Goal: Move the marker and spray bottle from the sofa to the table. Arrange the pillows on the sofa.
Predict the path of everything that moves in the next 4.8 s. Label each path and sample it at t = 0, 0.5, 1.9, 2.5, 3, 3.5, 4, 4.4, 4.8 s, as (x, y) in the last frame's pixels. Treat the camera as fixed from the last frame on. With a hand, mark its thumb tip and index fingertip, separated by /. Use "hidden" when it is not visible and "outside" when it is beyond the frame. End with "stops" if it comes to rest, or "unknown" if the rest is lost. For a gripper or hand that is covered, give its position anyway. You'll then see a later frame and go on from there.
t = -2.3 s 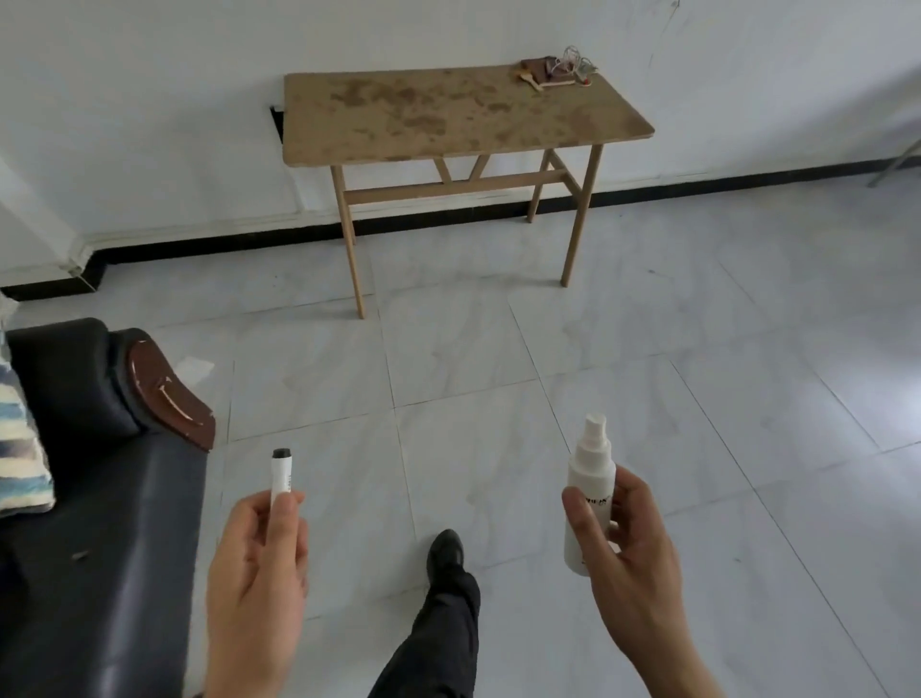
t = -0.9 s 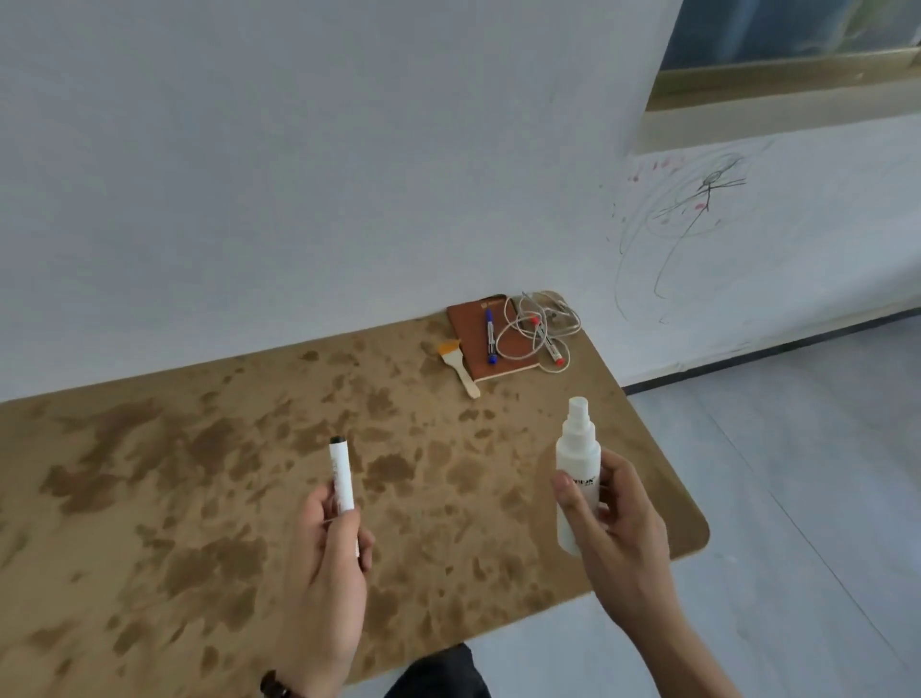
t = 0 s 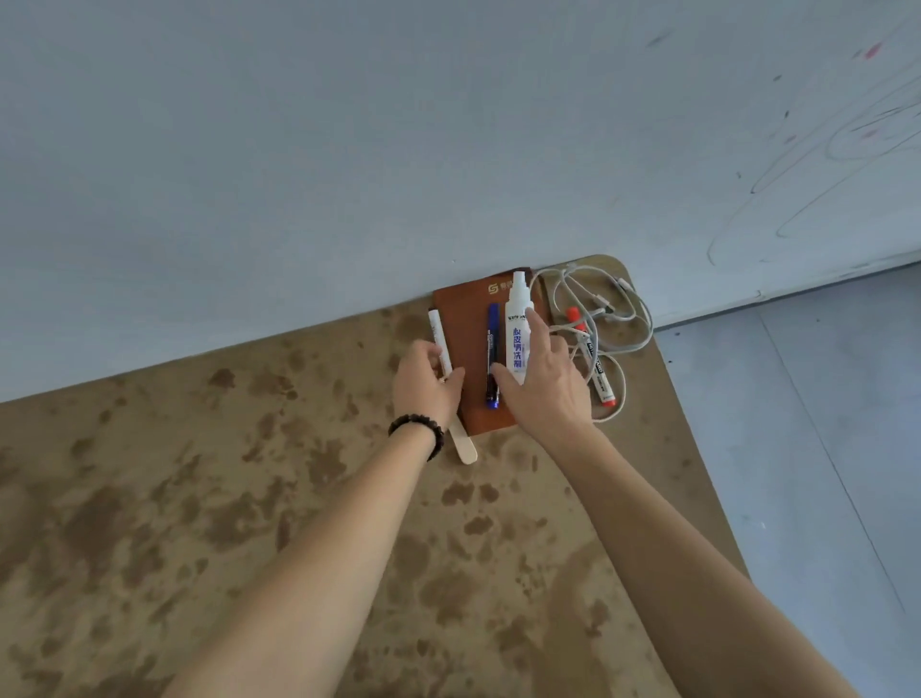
white marker with black tip: (440, 345) (443, 337) outside hidden hidden hidden hidden hidden hidden
white spray bottle: (518, 328) (496, 327) outside hidden hidden hidden hidden hidden hidden
left hand: (456, 367)/(441, 353) (447, 379)/(456, 367) outside unknown
right hand: (500, 359)/(533, 309) (481, 371)/(487, 330) outside unknown

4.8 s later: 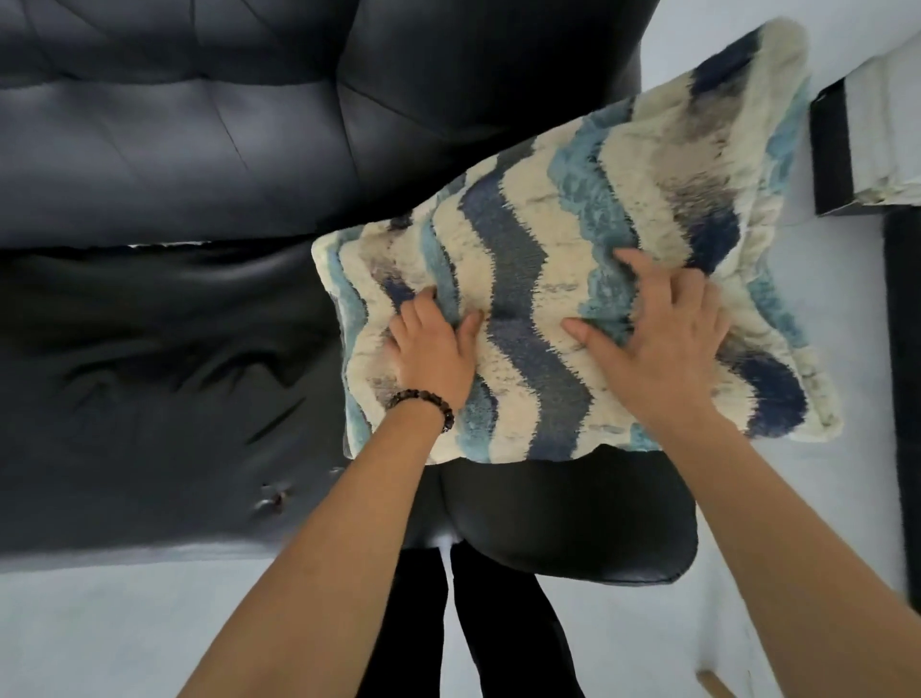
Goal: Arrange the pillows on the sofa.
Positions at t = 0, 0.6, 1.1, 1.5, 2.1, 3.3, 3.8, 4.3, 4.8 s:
wavy-striped pillow: (561, 288) (348, 334) (33, 352) outside (63, 238) (121, 246) (121, 246) (121, 246) hidden
left hand: (470, 309)/(426, 290) (214, 362)/(209, 364) outside outside outside outside unknown
right hand: (566, 316)/(623, 255) (426, 374)/(485, 371) (75, 390)/(108, 407) (32, 317)/(41, 339) (115, 268)/(145, 191) outside unknown

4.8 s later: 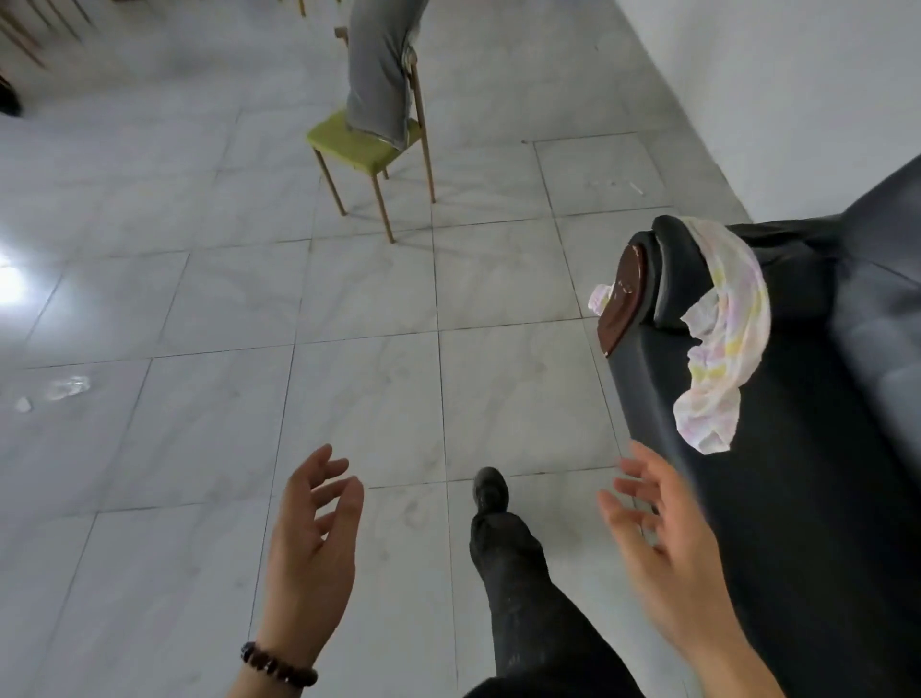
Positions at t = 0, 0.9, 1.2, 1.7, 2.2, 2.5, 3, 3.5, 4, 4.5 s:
wavy-striped pillow with grey back: (381, 65) (381, 65) (381, 65) (381, 65) (393, 55) (374, 63) (357, 40) outside outside (458, 58)
left hand: (352, 485)/(334, 448) (270, 59)/(259, 46) outside outside outside outside/(351, 6) outside outside outside outside
right hand: (604, 500)/(623, 447) (373, 39)/(383, 25) outside outside outside (357, 7)/(374, 9) outside outside outside outside/(433, 10)

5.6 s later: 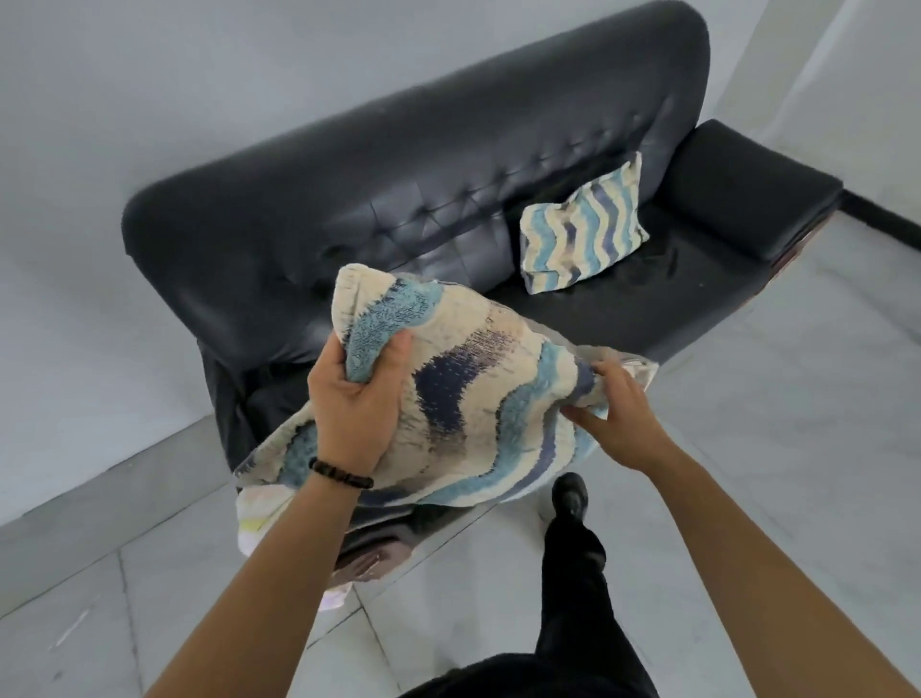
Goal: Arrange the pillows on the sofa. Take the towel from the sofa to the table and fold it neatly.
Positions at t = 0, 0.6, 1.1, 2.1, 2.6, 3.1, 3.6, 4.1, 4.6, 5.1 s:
wavy-striped pillow with grey back: (453, 396) (459, 304) (431, 297) (453, 306) (443, 306) (453, 296) (448, 301) stops
white towel with pastel stripes: (266, 518) (266, 518) (266, 518) (266, 518) (266, 518) (266, 518) (354, 433) (352, 433) (387, 395) (472, 168)
left hand: (400, 326)/(394, 320) (381, 276)/(372, 289) (425, 314)/(405, 298) (411, 316)/(397, 306) (409, 315)/(381, 324) (409, 330)/(401, 329) (338, 472)/(325, 475) (386, 425)/(387, 437) (446, 403)/(431, 411) (371, 262)/(369, 251)
right hand: (564, 408)/(583, 372) (515, 256)/(521, 240) (481, 299)/(486, 274) (479, 278)/(480, 281) (477, 282)/(496, 292) (470, 293)/(478, 291) (376, 441)/(367, 425) (425, 390)/(427, 394) (474, 357)/(471, 358) (480, 193)/(480, 203)

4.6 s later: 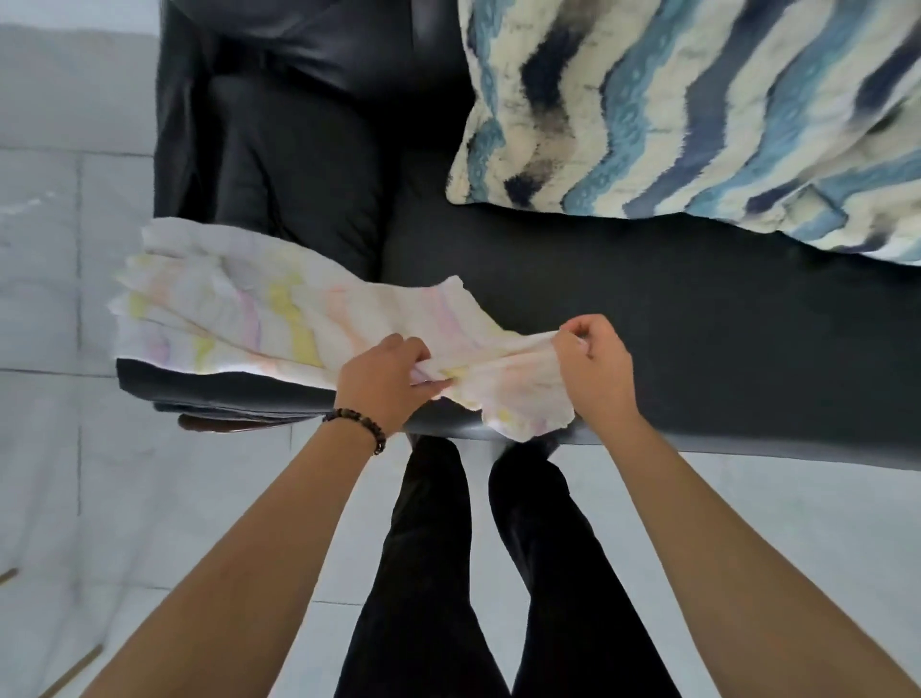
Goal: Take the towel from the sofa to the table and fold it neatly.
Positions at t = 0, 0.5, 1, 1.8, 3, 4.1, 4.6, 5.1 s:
left hand: (454, 379)/(426, 366) (251, 35)/outside unknown
right hand: (563, 337)/(557, 336) outside unknown

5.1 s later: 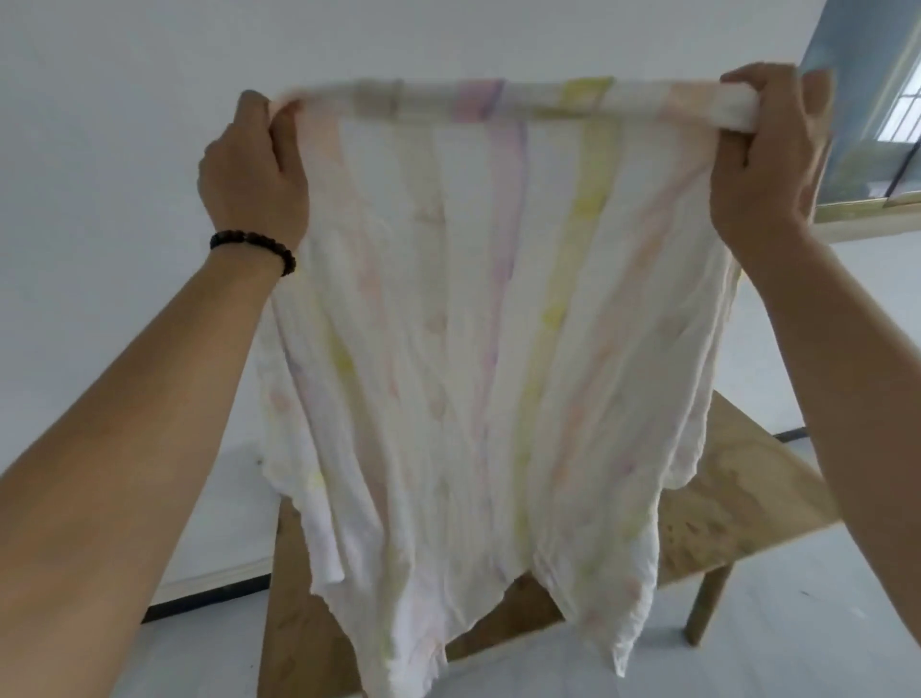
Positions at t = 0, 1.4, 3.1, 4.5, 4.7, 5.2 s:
white towel with pastel stripes: (489, 345) (465, 491) (410, 282) (472, 518) (472, 522) (466, 503)
left hand: (273, 104)/(283, 145) (318, 465)/(311, 444) (144, 192)/(73, 171) outside outside (397, 587)/(366, 574)
right hand: (752, 129)/(734, 94) (601, 401)/(587, 395) (609, 166)/(626, 157) (681, 618)/(699, 599) (684, 630)/(704, 614) (637, 546)/(655, 528)

